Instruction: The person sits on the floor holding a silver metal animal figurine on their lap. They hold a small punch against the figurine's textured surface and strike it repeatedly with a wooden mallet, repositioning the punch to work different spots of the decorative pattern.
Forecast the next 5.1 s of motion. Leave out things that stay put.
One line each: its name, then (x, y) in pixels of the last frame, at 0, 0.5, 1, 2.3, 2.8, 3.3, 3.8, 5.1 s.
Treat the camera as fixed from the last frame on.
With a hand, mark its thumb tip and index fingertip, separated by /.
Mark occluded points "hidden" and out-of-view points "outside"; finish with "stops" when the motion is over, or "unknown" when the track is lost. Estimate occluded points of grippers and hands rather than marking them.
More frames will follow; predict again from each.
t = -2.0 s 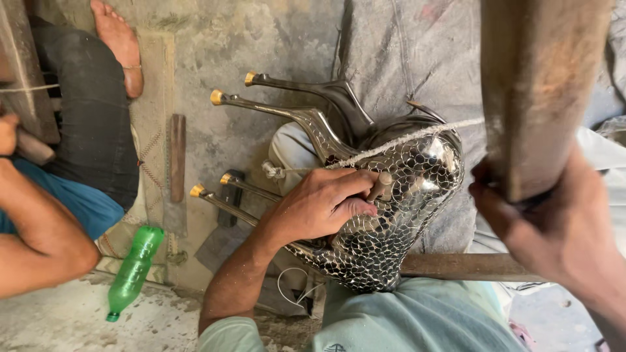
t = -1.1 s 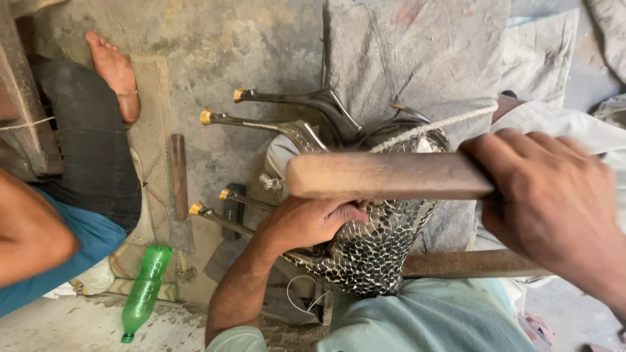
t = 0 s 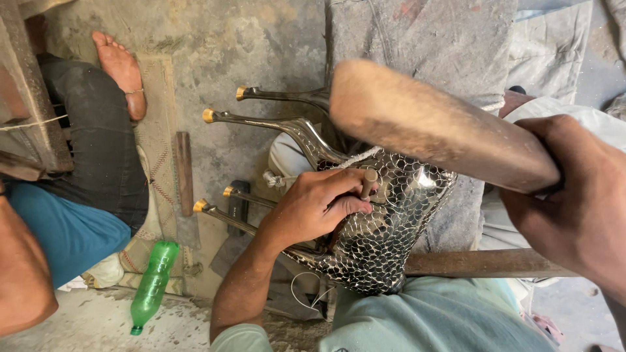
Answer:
wooden mallet stick: (450, 132) (452, 106) (428, 93) (359, 97) (365, 95) (383, 124) (477, 113) (428, 136)
small metal punch: (369, 184) (351, 172) (369, 162) (364, 156) (367, 156) (374, 165) (391, 173) (386, 173)
left hand: (368, 208)/(373, 182) (366, 193)/(359, 174) (382, 190)/(373, 170) (383, 177)/(371, 168) (386, 177)/(376, 165) (387, 183)/(378, 170) (397, 197)/(396, 167) (390, 196)/(384, 176)
right hand: (497, 173)/(516, 135) (493, 173)/(511, 119) (482, 150)/(503, 94) (471, 131)/(458, 80) (472, 126)/(460, 76) (493, 128)/(489, 113) (509, 161)/(543, 107) (513, 162)/(499, 122)

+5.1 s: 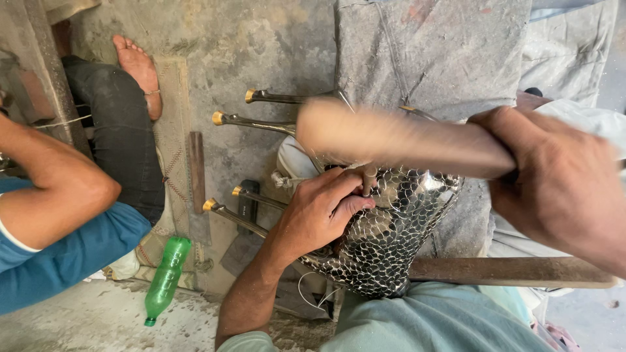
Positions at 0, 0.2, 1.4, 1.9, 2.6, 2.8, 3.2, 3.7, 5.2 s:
wooden mallet stick: (416, 142) (412, 150) (561, 170) (548, 186) outside (578, 167) (551, 188) (603, 159) (555, 224)
small metal punch: (369, 181) (367, 186) (435, 211) (450, 218) (454, 216) (453, 214) (446, 214) (446, 210) (438, 206)
left hand: (372, 204)/(366, 184) (371, 205)/(368, 181) (433, 234)/(435, 205) (451, 237)/(449, 214) (447, 235)/(459, 212) (444, 232)/(457, 211) (428, 224)/(455, 210) (430, 225)/(447, 205) (424, 222)/(438, 198)
right hand: (504, 171)/(489, 128) (500, 174)/(486, 129) (584, 187)/(599, 153) (611, 213)/(609, 170) (605, 200)/(617, 159) (600, 210)/(612, 164) (608, 212)/(611, 167) (605, 207)/(599, 156) (587, 236)/(611, 182)

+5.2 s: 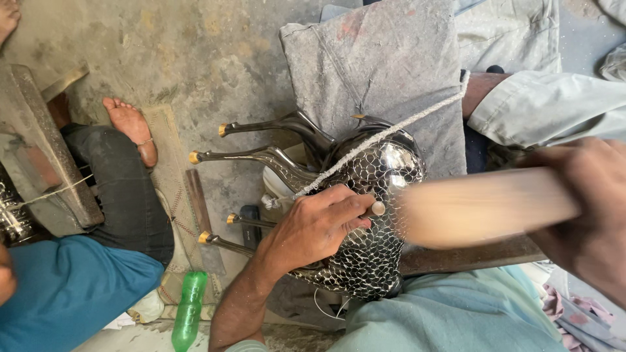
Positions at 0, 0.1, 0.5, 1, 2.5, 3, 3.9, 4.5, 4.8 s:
wooden mallet stick: (494, 205) (468, 192) (502, 171) (456, 184) (472, 190) (457, 185) (602, 240) (366, 124) (273, 174)
small metal punch: (376, 209) (368, 211) (372, 210) hidden (357, 217) (340, 230) (261, 248) (305, 241) (308, 238)
left hand: (367, 226)/(372, 202) (365, 226)/(372, 206) (360, 223)/(370, 203) (355, 219)/(368, 204) (340, 226)/(357, 208) (339, 227)/(341, 221) (287, 264)/(272, 245) (314, 263)/(306, 247) (320, 260)/(310, 248)
right hand: (528, 212)/(530, 155) (537, 219)/(521, 165) (518, 191)/(515, 161) (495, 186)/(492, 147) (495, 196)/(488, 168) (535, 210)/(506, 155) (524, 196)/(536, 178) (401, 219)/(399, 169) (359, 212)/(337, 159)

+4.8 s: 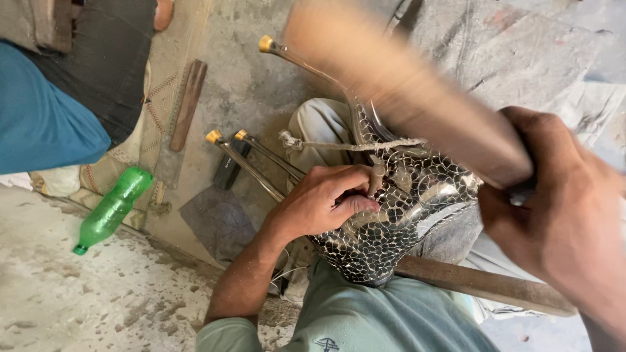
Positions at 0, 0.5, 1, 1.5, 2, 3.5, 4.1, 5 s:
wooden mallet stick: (411, 93) (391, 121) (383, 144) (528, 217) (593, 253) (420, 149) (420, 169) (416, 167)
small metal punch: (376, 182) (373, 180) (370, 183) (335, 189) (396, 239) (399, 188) hidden hidden
silver patterned animal figurine: (396, 203) (396, 203) (396, 203) (403, 211) (461, 219) (446, 164) stops
left hand: (378, 209)/(371, 192) (378, 205)/(371, 189) (376, 205)/(373, 190) (322, 199)/(315, 194) (398, 257)/(389, 254) (414, 197)/(401, 193) (403, 195)/(401, 184) (399, 198)/(398, 184)
right hand: (492, 176)/(510, 112) (497, 189)/(507, 123) (499, 192)/(493, 159) (511, 288)/(523, 255) (542, 325)/(553, 296) (533, 175)/(526, 126) (524, 173)/(509, 137) (527, 183)/(505, 145)

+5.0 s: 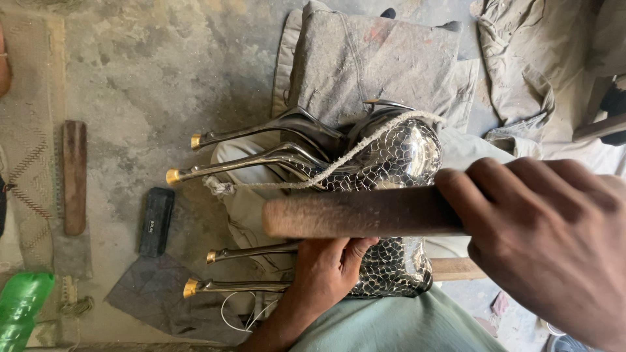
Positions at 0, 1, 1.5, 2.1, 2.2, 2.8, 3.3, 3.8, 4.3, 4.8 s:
wooden mallet stick: (377, 213) (334, 236) (362, 227) (378, 225) (351, 229) (386, 233) (424, 192) (415, 184) (396, 190) (384, 179)
left hand: (366, 242)/(361, 227) (365, 244)/(362, 230) (365, 246)/(361, 231) (363, 251)/(359, 236) (368, 247)/(363, 234) (368, 249)/(359, 237) (384, 232)/(375, 222) (407, 222)/(392, 215) (402, 216)/(393, 209) (398, 218)/(390, 207)
right hand: (479, 206)/(452, 178) (451, 225)/(443, 177) (466, 221)/(457, 181) (471, 216)/(458, 178) (452, 230)/(449, 175) (490, 232)/(479, 195) (521, 196)/(527, 151) (511, 182)/(488, 147) (491, 178)/(475, 146) (494, 179)/(475, 149)

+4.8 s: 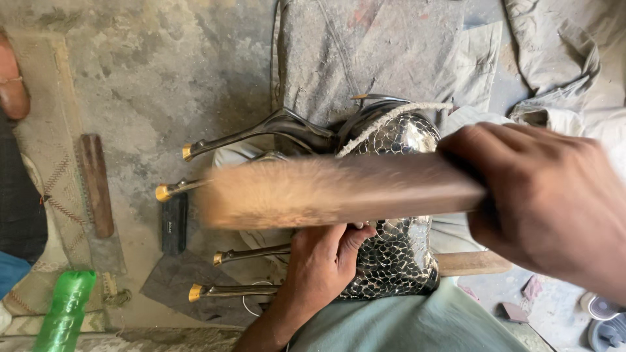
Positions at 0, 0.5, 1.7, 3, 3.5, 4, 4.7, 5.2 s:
wooden mallet stick: (352, 191) (370, 194) (349, 164) (368, 186) (367, 185) (389, 175) (388, 180) (391, 181)
small metal punch: (358, 225) hidden (347, 208) (354, 221) (356, 221) (365, 219) stops
left hand: (370, 233)/(362, 220) (367, 230)/(360, 214) (367, 217)/(353, 213) (365, 229)/(357, 223) (366, 232)/(356, 218) (373, 236)/(364, 220) (358, 235)/(371, 208) (366, 232)/(369, 215)
right hand: (477, 187)/(453, 152) (470, 174)/(445, 150) (447, 153)/(426, 105) (471, 165)/(442, 135) (483, 168)/(450, 145) (492, 178)/(463, 137) (494, 184)/(468, 146) (491, 177)/(467, 142)

